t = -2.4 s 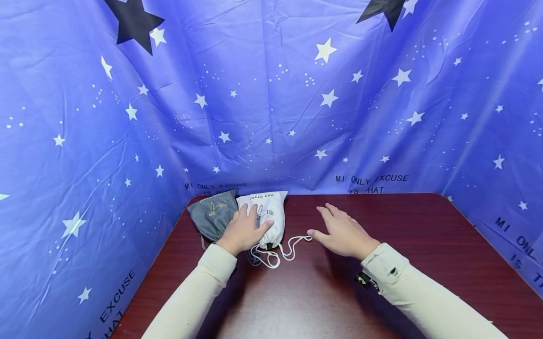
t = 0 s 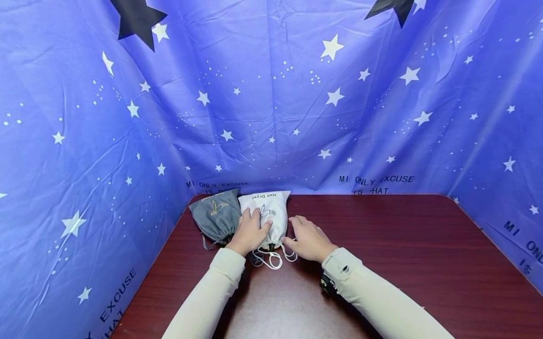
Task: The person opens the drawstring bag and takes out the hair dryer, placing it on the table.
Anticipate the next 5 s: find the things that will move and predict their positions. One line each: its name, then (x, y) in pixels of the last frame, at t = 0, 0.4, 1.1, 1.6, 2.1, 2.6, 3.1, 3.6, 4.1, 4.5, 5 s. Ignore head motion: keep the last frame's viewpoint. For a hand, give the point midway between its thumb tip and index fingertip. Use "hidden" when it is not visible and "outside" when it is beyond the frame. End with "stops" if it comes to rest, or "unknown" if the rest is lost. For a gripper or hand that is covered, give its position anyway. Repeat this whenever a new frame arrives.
white drawstring bag: (268, 215) (268, 215) (268, 214) (269, 214) (270, 215) (271, 216) (273, 218) (274, 220) (277, 223) (279, 225) (283, 228)
left hand: (271, 215) (270, 214) (271, 215) (274, 218) (276, 220) (278, 222) (280, 225) (283, 228) (285, 231) (288, 233) (291, 237)
right hand: (293, 229) (288, 226) (282, 223) (283, 227) (284, 229) (286, 231) (288, 233) (291, 236) (294, 240) (296, 243) (300, 246)

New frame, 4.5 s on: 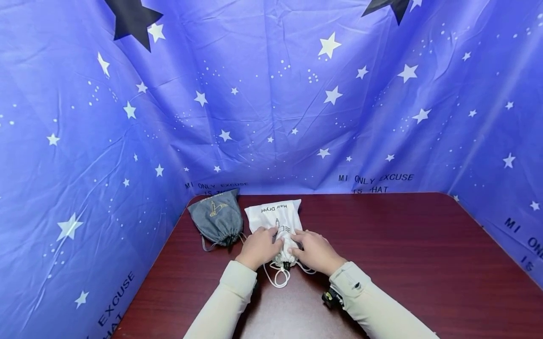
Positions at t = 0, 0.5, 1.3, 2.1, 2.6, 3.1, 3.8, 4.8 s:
white drawstring bag: (278, 225) (282, 228) (290, 235) (299, 240) (304, 245) (307, 249) (311, 252) (311, 253)
left hand: (287, 233) (291, 237) (300, 245) (308, 250) (313, 254) (316, 257) (319, 260) (308, 274)
right hand: (296, 243) (300, 246) (310, 255) (319, 263) (323, 268) (327, 277) (332, 286) (340, 285)

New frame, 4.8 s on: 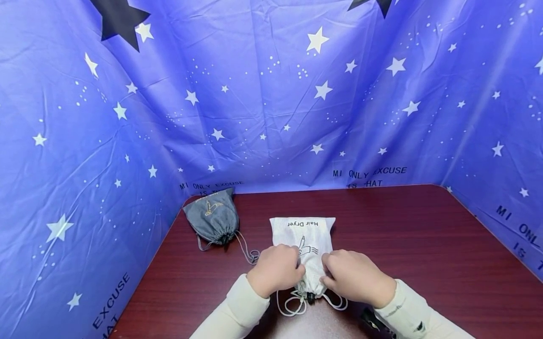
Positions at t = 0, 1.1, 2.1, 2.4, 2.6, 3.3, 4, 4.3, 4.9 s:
white drawstring bag: (305, 248) (306, 248) (306, 240) (307, 237) (308, 235) stops
left hand: (303, 268) (306, 291) (309, 276) (310, 270) (310, 265) (311, 256) stops
right hand: (335, 278) (331, 297) (335, 281) (336, 273) (337, 269) (336, 256) stops

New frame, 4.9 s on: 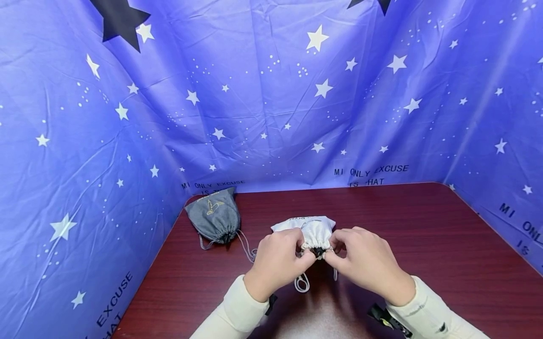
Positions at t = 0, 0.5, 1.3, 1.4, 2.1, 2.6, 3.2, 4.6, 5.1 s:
left hand: (311, 254) (310, 253) (308, 251) (307, 250) (304, 248) (302, 246) (299, 244) (294, 241) (291, 240)
right hand: (338, 253) (339, 252) (340, 252) (340, 251) (342, 249) (344, 248) (347, 247) (352, 245) (354, 244)

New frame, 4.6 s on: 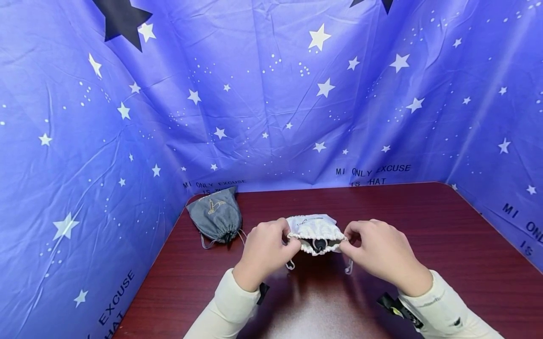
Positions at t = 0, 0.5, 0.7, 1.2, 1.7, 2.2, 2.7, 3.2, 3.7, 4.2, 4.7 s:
right hand: (354, 245) (356, 244) (355, 244) (358, 243) (359, 242) (359, 242) (359, 242) (360, 242) stops

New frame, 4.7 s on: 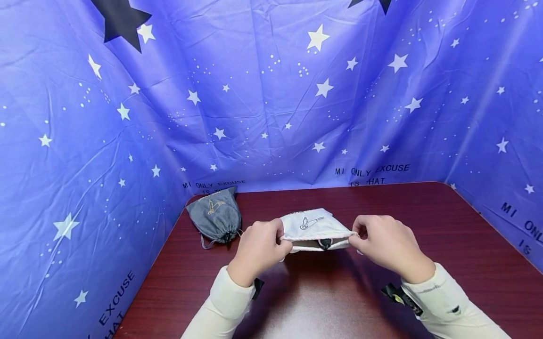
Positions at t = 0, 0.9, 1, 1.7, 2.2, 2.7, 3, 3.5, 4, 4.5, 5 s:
white drawstring bag: (314, 228) (313, 233) (313, 233) (314, 236) (315, 239) (318, 241) stops
pink hair dryer with black cord: (325, 243) (334, 256) (335, 256) (342, 258) (346, 264) (350, 268) (350, 268) (350, 268) (351, 268) stops
left hand: (287, 243) (296, 259) (298, 260) (311, 277) (320, 285) (319, 262) (299, 236) (293, 219) stops
right hand: (362, 238) (367, 244) (367, 243) (370, 241) (369, 242) (375, 247) (371, 266) (370, 276) (368, 277) (368, 274) (372, 274)

